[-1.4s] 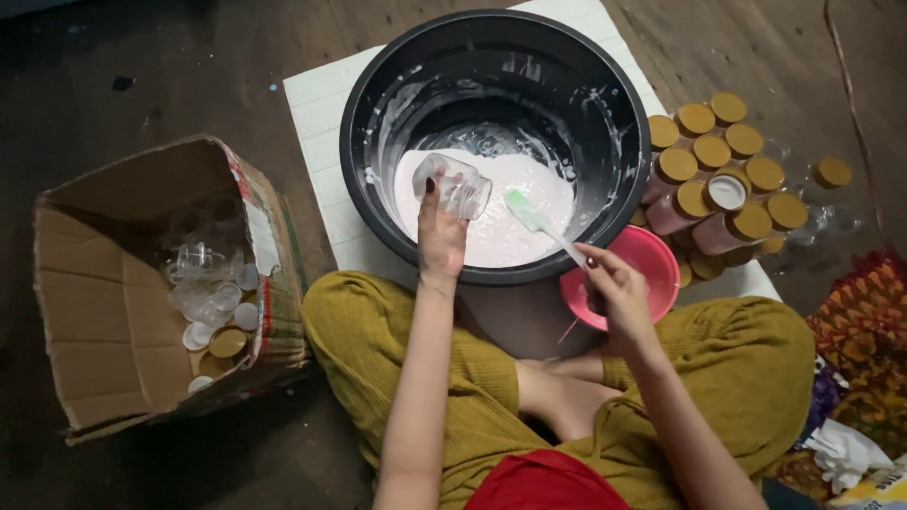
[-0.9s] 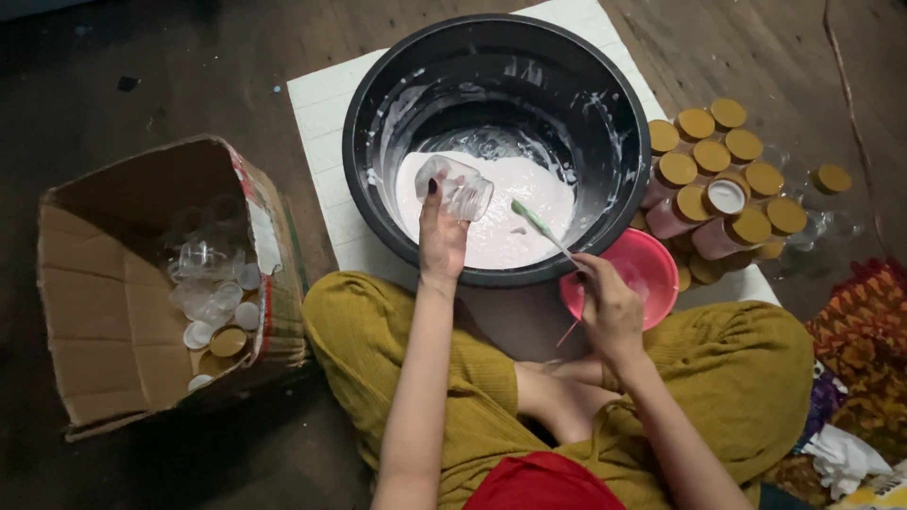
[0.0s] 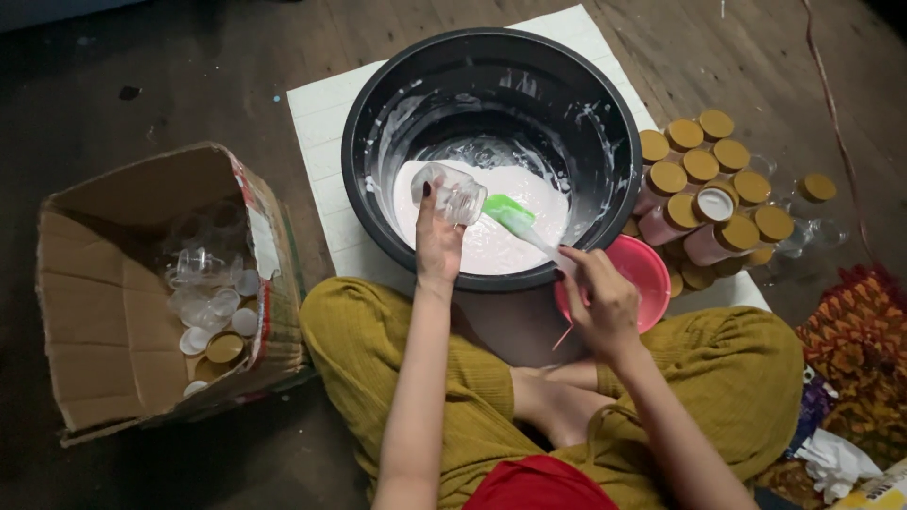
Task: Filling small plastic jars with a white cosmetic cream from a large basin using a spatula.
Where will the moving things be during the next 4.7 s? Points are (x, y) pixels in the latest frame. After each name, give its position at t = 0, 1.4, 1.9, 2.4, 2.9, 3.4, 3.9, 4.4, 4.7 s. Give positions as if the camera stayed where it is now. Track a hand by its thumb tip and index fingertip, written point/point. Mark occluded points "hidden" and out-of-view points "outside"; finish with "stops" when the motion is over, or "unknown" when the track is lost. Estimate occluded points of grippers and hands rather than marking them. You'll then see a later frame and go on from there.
green-tipped spatula with clear handle: (533, 237) (499, 246) (553, 229) (543, 259) (531, 218) (520, 246) (547, 256) (546, 247) (541, 255)
left hand: (427, 184)/(445, 174) (433, 187)/(441, 177) (410, 184)/(433, 174) (422, 185)/(440, 175) (448, 191)/(441, 178) (448, 191)/(439, 179) (429, 183)/(442, 175) stops
right hand: (564, 270)/(560, 248) (525, 264)/(543, 277) (568, 269)/(562, 284) (573, 284)/(563, 271) (564, 253)/(555, 231) (561, 276)/(544, 257) (585, 283)/(568, 265) (580, 288)/(577, 270) (581, 293)/(574, 278)

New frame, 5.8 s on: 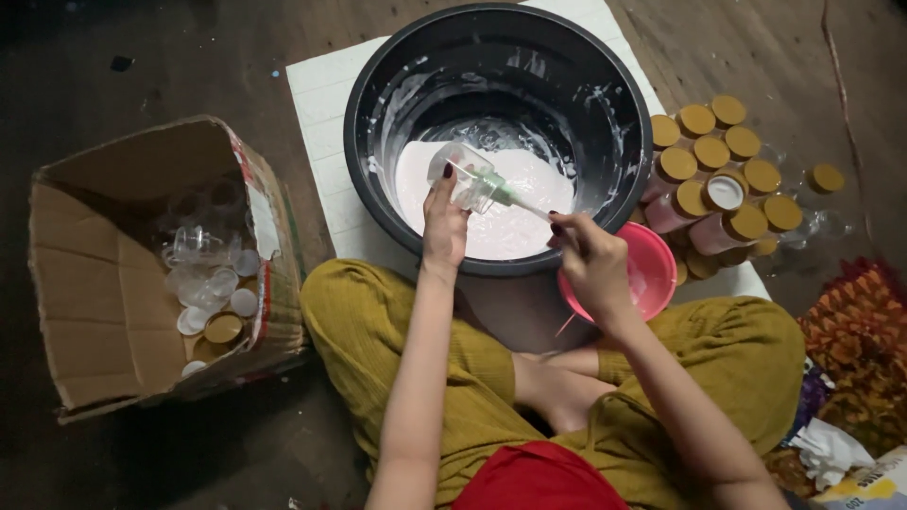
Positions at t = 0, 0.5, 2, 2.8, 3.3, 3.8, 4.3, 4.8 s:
green-tipped spatula with clear handle: (522, 203) (520, 221) (537, 220) (516, 225) (523, 220) (564, 226) (563, 233) (513, 208)
left hand: (450, 167)/(458, 161) (440, 166)/(451, 157) (442, 170)/(452, 161) (441, 171)/(453, 163) (437, 173)/(459, 169) (431, 169)/(454, 165) (435, 169)/(454, 165) (451, 176)/(458, 170)
right hand: (562, 234)/(550, 220) (563, 250)/(555, 244) (584, 256)/(572, 236) (559, 261)/(527, 237) (577, 254)/(545, 238) (600, 268)/(586, 256) (596, 271)/(582, 250) (570, 253)/(538, 226)

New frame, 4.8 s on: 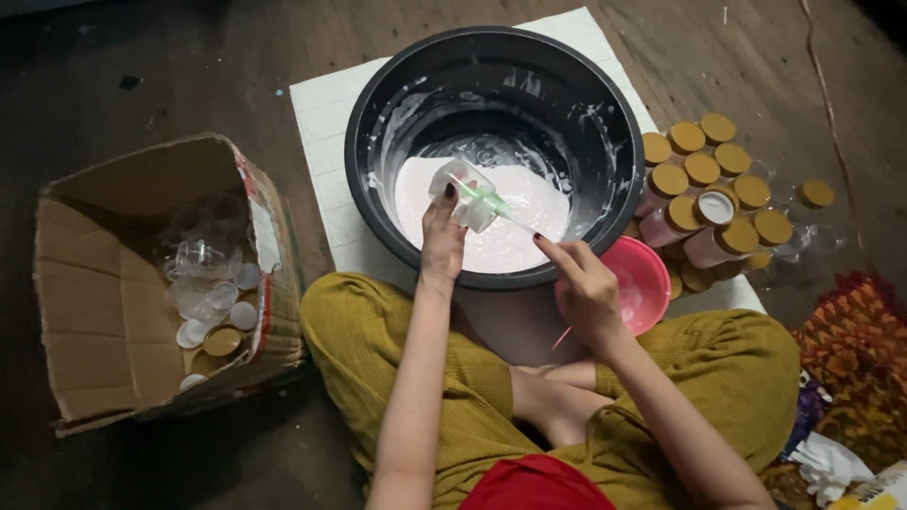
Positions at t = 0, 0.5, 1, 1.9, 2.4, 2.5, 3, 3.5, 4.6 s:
green-tipped spatula with clear handle: (510, 218) (504, 237) (517, 250) (560, 239) (529, 247) (517, 244) (487, 226) (498, 206) (487, 221)
left hand: (450, 186)/(457, 180) (449, 186)/(451, 169) (440, 187)/(444, 171) (418, 188)/(446, 177) (422, 184)/(447, 177) (425, 184)/(449, 177) (441, 182)/(456, 180) (446, 189)/(458, 183) (433, 194)/(453, 165)
right hand: (567, 263)/(536, 236) (544, 263)/(529, 245) (564, 295)/(567, 283) (595, 282)/(581, 264) (566, 288)/(559, 273) (558, 281)/(546, 267) (518, 250)/(500, 241) (524, 231)/(521, 223) (512, 242)/(508, 239)

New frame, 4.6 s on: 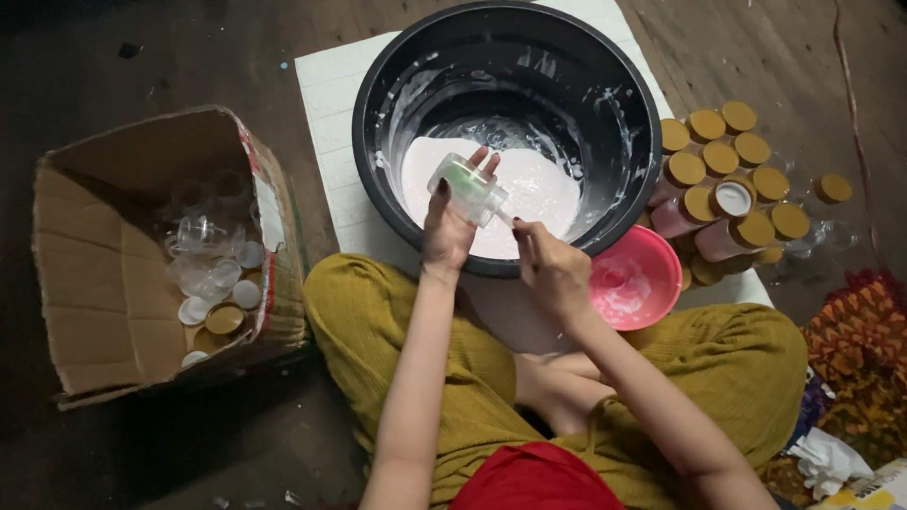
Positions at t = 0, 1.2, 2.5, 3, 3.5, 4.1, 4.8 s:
small clear plastic jar: (468, 188) (479, 194) (482, 190) (494, 191) (493, 188) (484, 195) (494, 187)
green-tipped spatula with clear handle: (496, 211) (505, 221) (515, 210) (513, 221) (515, 212) (500, 228) (521, 208)
left hand: (441, 182)/(463, 152) (472, 190)/(476, 154) (475, 190)/(470, 162) (487, 204)/(485, 158) (472, 198)/(480, 151) (475, 193)/(475, 170) (469, 190)/(484, 160)
right hand: (521, 232)/(517, 230) (529, 243)/(524, 235) (543, 241)/(543, 230) (539, 237)/(536, 232) (549, 226)/(553, 238) (525, 240)/(518, 241) (550, 235)/(546, 226)

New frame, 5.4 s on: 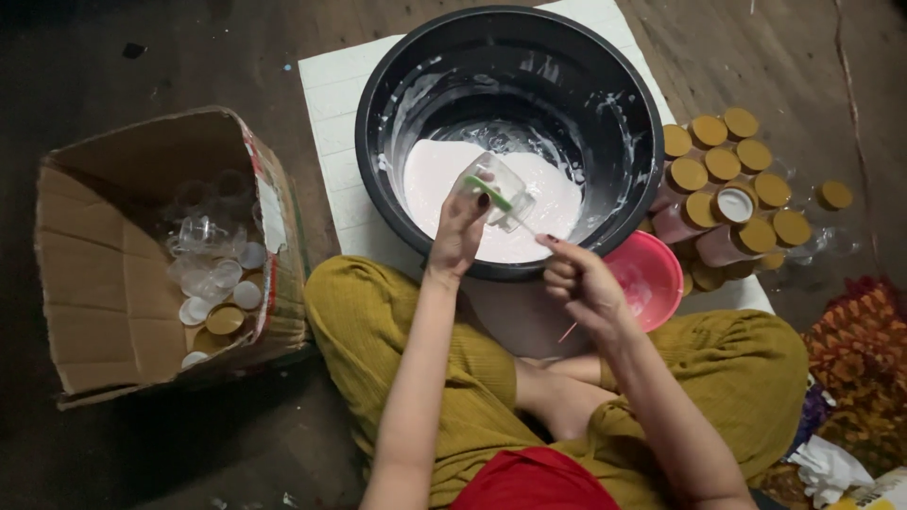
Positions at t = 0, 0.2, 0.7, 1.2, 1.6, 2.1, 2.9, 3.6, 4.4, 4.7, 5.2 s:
green-tipped spatula with clear handle: (513, 214) (533, 202) (503, 236) (522, 212) (505, 233) (527, 207) (511, 233) (506, 228) (527, 213) (506, 228) (514, 228)
right hand: (550, 240)/(559, 251) (564, 224)/(560, 221) (530, 250)/(523, 251) (556, 231)/(570, 251) (526, 255)/(518, 244) (564, 222)/(557, 222) (536, 242)/(551, 256) (526, 248)/(522, 241) (563, 226)/(558, 232) (528, 249)/(524, 242) (547, 242)/(568, 255)

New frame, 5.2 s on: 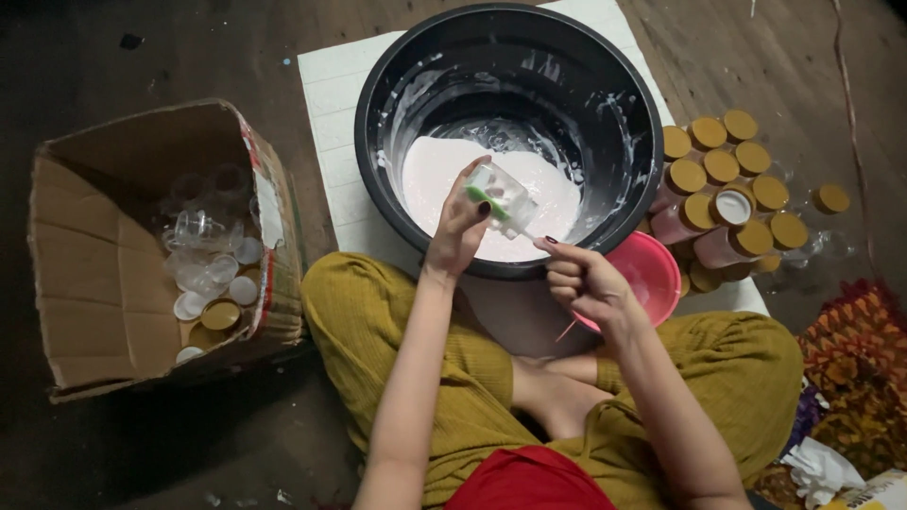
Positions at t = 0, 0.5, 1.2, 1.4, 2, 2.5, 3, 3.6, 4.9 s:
small clear plastic jar: (499, 198) (494, 191) (498, 194) (493, 196) (481, 200) (484, 200) (476, 204) (483, 195) (474, 197)
green-tipped spatula with clear handle: (514, 227) (520, 213) (517, 217) (522, 217) (496, 230) (516, 224) (498, 224) (513, 214) (491, 231)
left hand: (487, 206)/(484, 158) (472, 200)/(485, 157) (477, 198)/(483, 153) (467, 194)/(481, 155) (472, 201)/(474, 168) (447, 197)/(476, 153) (467, 197)/(474, 176) (453, 198)/(474, 150) (472, 187)/(469, 164)
right hand: (548, 241)/(569, 254) (545, 237)/(541, 228) (551, 234)/(569, 253) (548, 234)/(547, 224) (530, 246)/(523, 247) (528, 249)/(530, 226) (529, 239)/(539, 250) (524, 241)/(527, 220) (496, 254)/(498, 237)

